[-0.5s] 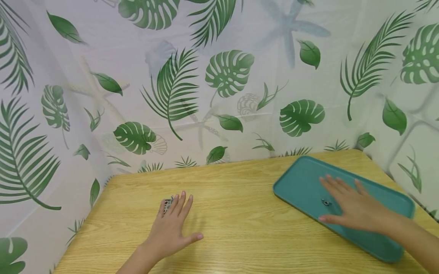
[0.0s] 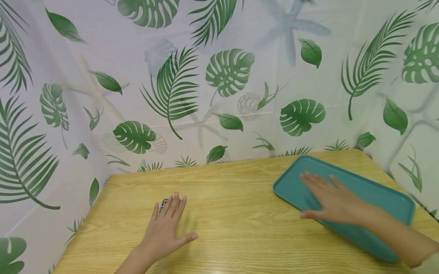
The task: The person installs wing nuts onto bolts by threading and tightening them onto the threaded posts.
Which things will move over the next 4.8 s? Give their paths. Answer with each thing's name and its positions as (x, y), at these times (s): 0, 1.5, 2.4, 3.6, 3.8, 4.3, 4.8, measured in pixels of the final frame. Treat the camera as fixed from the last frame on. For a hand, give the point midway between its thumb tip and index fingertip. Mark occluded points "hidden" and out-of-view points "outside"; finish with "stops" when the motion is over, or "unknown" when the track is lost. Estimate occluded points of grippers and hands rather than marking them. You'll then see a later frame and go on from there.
left hand: (200, 209) (181, 208) (173, 206) (171, 207) (171, 207) (173, 205) (175, 204)
right hand: (299, 188) (257, 197) (233, 195) (211, 197) (208, 198) (196, 199) (189, 201)

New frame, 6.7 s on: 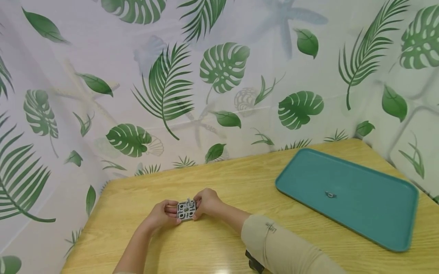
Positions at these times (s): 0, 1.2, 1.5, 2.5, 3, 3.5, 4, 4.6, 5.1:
gray square plate with bolt: (187, 210) (205, 210) (210, 210) (234, 214) (247, 217) (255, 223) (259, 227) stops
left hand: (190, 206) (207, 206) (211, 206) (233, 209) (245, 213) (251, 218) (255, 221) (259, 225) (258, 224)
right hand: (203, 203) (220, 203) (224, 203) (247, 207) (259, 210) (266, 216) (271, 221) stops

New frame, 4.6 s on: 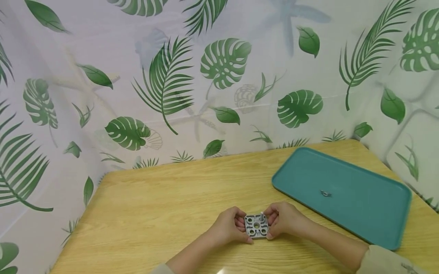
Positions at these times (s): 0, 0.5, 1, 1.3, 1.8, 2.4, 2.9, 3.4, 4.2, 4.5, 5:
metal wing nut: (325, 193) (325, 193) (325, 193) (325, 193) (325, 193) (325, 193) (324, 193) (321, 192) (296, 195) (287, 201) (272, 208)
right hand: (269, 219) (269, 219) (269, 217) (274, 206) (297, 201) (323, 195) (324, 191) (321, 190) (298, 192) (290, 196) (276, 202)

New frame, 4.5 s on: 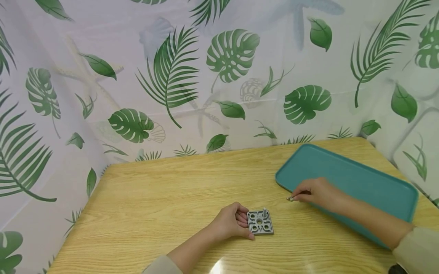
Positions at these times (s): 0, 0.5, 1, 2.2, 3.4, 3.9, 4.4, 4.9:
metal wing nut: (292, 199) (276, 205) (267, 208) stops
right hand: (294, 194) (280, 199) (271, 201) (269, 203) (271, 202) (266, 204) (266, 206) (271, 210)

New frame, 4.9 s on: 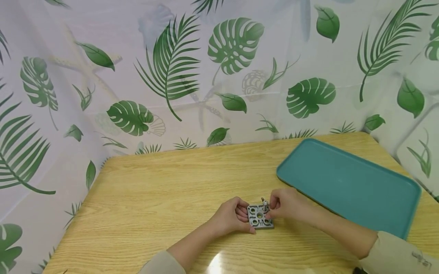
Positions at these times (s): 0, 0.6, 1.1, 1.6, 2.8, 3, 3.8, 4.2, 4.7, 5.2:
right hand: (272, 206) (263, 192) (266, 194) (272, 197) (267, 192) (266, 194) (273, 200) (270, 203) (269, 195) (273, 201)

